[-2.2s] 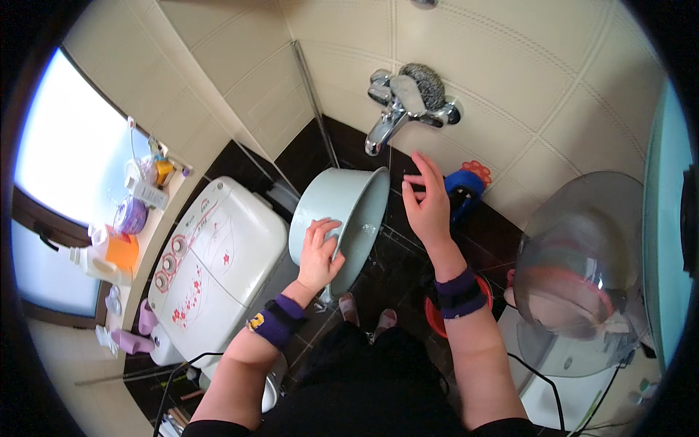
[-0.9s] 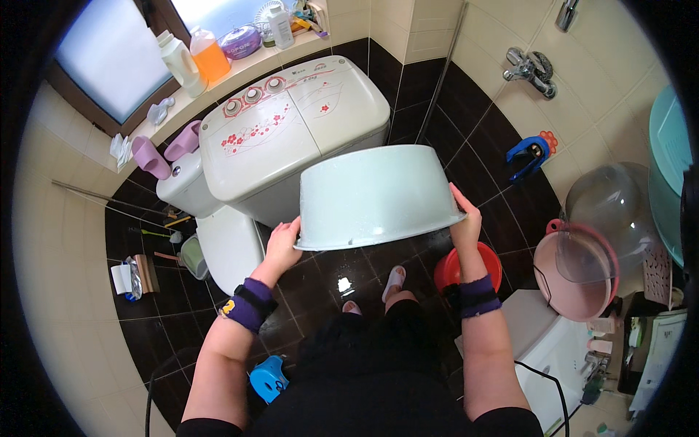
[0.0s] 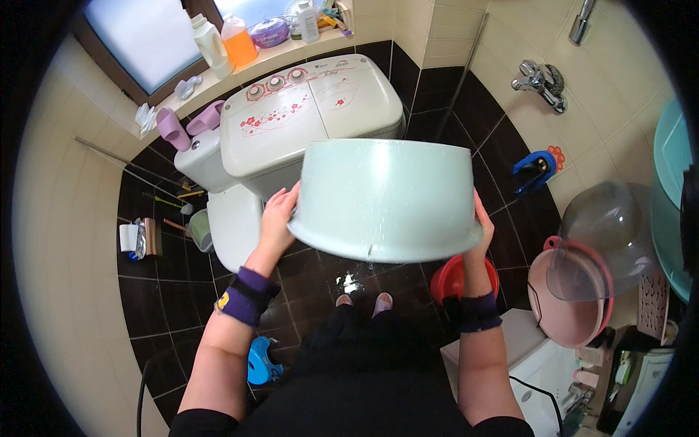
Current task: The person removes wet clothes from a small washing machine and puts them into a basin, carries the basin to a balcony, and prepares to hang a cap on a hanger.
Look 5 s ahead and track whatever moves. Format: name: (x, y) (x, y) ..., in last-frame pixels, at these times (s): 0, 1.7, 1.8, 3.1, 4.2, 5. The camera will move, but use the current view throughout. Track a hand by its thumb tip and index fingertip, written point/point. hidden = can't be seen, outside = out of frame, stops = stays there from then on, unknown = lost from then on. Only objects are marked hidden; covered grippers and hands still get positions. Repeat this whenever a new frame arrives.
pale green plastic basin: (387, 200) (236, 141) (236, 140) (237, 122) (248, 102) (250, 99)
white spin dryer lid: (354, 101) (354, 101) (354, 101) (357, 104) (344, 39) (340, 39)
translucent inner spinner cover: hidden hidden hidden hidden (338, 80) (356, 103)
left hand: (302, 212)/(302, 183) (222, 201)/(224, 199) (224, 200)/(226, 199) (229, 173)/(232, 177) (269, 150)/(281, 155) (281, 146)/(289, 151)
right hand: (466, 207)/(470, 188) (352, 153)/(355, 150) (352, 152)/(355, 150) (355, 143)/(353, 151) (330, 26)/(328, 36) (361, 134)/(361, 128)

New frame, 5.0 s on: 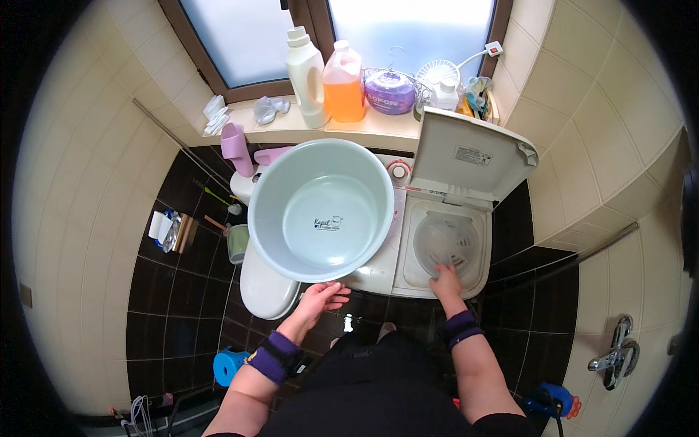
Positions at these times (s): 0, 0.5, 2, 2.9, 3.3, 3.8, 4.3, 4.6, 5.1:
pale green plastic basin: (321, 211) (323, 211) (328, 198) stops
translucent inner spinner cover: (446, 245) (451, 212) hidden hidden hidden hidden hidden hidden hidden
pink slipper: (236, 149) (236, 149) (236, 149) (204, 157) (188, 108) (219, 85) (230, 85) stops
pink slipper: (272, 155) (272, 155) (272, 155) (253, 159) (237, 97) (250, 84) (255, 79) (255, 80) (247, 84)
left hand: (336, 282)/(344, 287) (337, 287)/(343, 287) (240, 173)/(247, 173) (206, 180)/(208, 177) (191, 131)/(192, 129) (220, 100)/(222, 98) (228, 98)/(230, 97) (227, 97)/(231, 95) (229, 140)/(232, 140)
right hand: (432, 280)/(436, 270) (457, 215)/(457, 207) (282, 169)/(273, 170) (264, 166)/(262, 164) (246, 107)/(244, 106) (252, 90)/(254, 92) (250, 91)/(253, 93) (245, 93)/(249, 94) (236, 126)/(241, 125)

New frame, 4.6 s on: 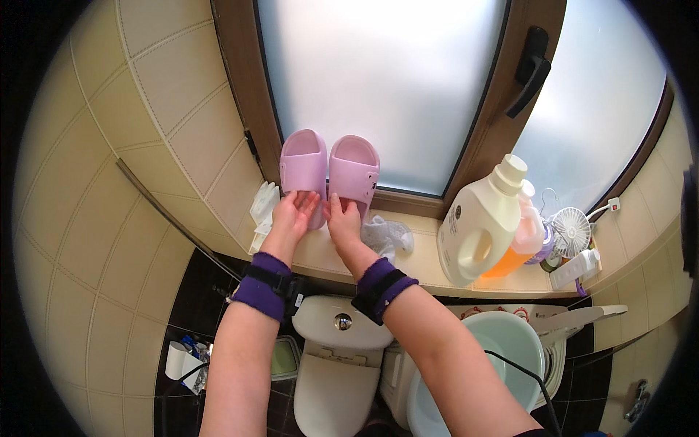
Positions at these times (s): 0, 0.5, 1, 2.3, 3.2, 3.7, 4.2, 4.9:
white garment: hidden hidden hidden (497, 372) (509, 364) (512, 362) (541, 370) hidden
left hand: (294, 190)/(300, 188) (322, 284)/(324, 282) (444, 383)/(444, 379) (529, 396)/(527, 388) (525, 396)/(523, 391) (522, 399)/(521, 394) (538, 403)/(535, 383) unknown
right hand: (333, 195)/(334, 195) (356, 281)/(352, 269) (518, 370)/(508, 358) (510, 365)/(511, 360) (493, 381)/(492, 379) (501, 381)/(500, 376) (556, 371)/(550, 367) unknown

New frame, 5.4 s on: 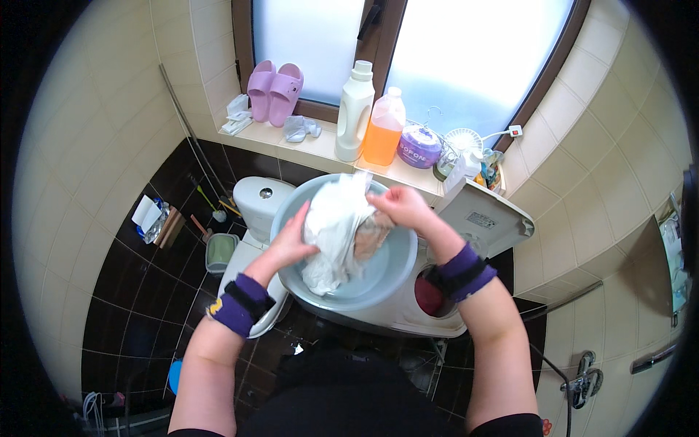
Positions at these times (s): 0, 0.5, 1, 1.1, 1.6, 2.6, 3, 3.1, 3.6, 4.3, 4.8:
bright pink garment: (433, 295) (433, 295) (433, 295) (433, 295) (418, 305) (457, 282) (497, 223) (490, 202) (387, 238) (353, 265) (362, 259)
left hand: (323, 245)/(312, 202) (339, 266)/(340, 249) (398, 279)/(403, 266) (424, 289)/(428, 277) (432, 316)/(431, 306) (454, 308)/(443, 271) (488, 224)/(478, 195) (486, 185)/(476, 154) (389, 228)/(375, 200) (353, 291)/(368, 270) (434, 301)/(435, 293)
right hand: (375, 198)/(387, 206) (391, 193)/(399, 194) (434, 250)/(431, 249) (438, 267)/(437, 264) (422, 313)/(421, 303) (477, 285)/(473, 282) (545, 214)/(537, 199) (543, 196)/(538, 170) (428, 230)/(427, 203) (414, 261)/(407, 255) (425, 292)/(424, 289)

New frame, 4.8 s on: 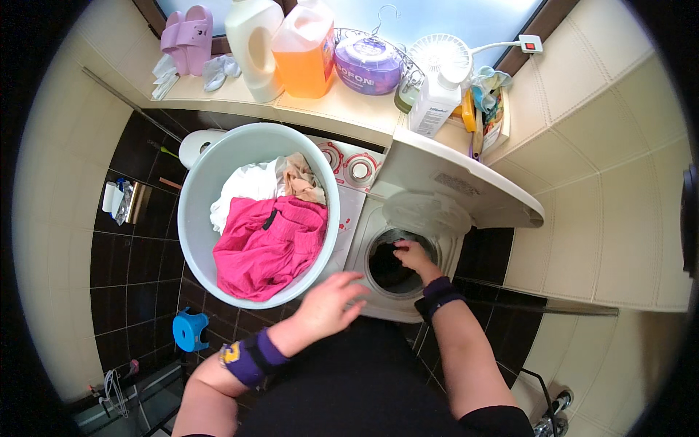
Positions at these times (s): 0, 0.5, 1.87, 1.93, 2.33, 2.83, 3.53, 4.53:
brown and grey clothes bundle: (391, 268) (400, 281) (388, 261) (386, 262) (388, 259) (395, 259) (350, 268) (212, 202)
left hand: (359, 303)/(363, 290) (373, 304)/(376, 293) (374, 301)/(374, 285) (374, 299)/(373, 280) (382, 297)/(367, 248) (399, 294)/(370, 244) (361, 243)/(280, 80) (191, 165)/(180, 117)
right hand: (392, 252)/(395, 245) (401, 273)/(403, 271) (391, 264)/(395, 254) (393, 268)/(398, 260) (379, 281)/(387, 274) (381, 288)/(389, 282) outside/(585, 222) (251, 233)/(264, 201)

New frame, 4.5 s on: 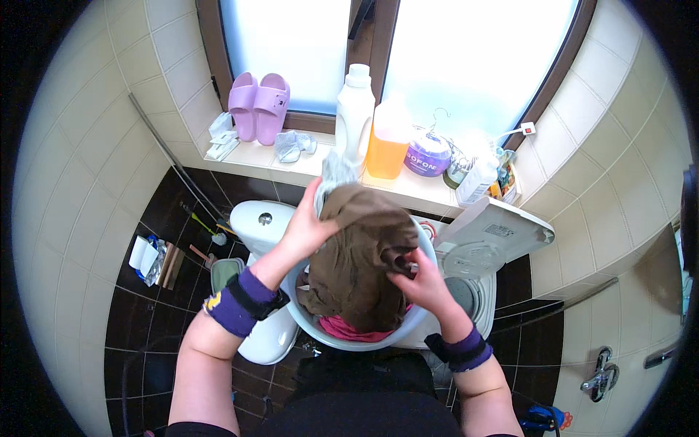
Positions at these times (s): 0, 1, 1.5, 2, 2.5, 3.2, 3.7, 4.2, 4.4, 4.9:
brown and grey clothes bundle: (356, 253) (362, 272) stops
black garment: hidden hidden hidden hidden hidden hidden (444, 333) (439, 332) (437, 325) (447, 308)
left hand: (342, 220)/(322, 177) (333, 247)/(311, 260) (343, 276)/(354, 235) (348, 301)/(361, 257) (352, 291)/(363, 254) (428, 335)/(431, 320) (440, 319)/(439, 305) (439, 317)/(438, 308) (439, 312)/(438, 303) (453, 314)/(454, 306)
right hand: (393, 276)/(401, 251) (412, 261)/(418, 237) (369, 303)/(368, 265) (373, 304)/(372, 270) (457, 289)/(458, 281) (428, 315)/(429, 304) (430, 311)/(431, 304) (428, 311)/(429, 308) (425, 311)/(426, 311) (458, 308)/(453, 292)

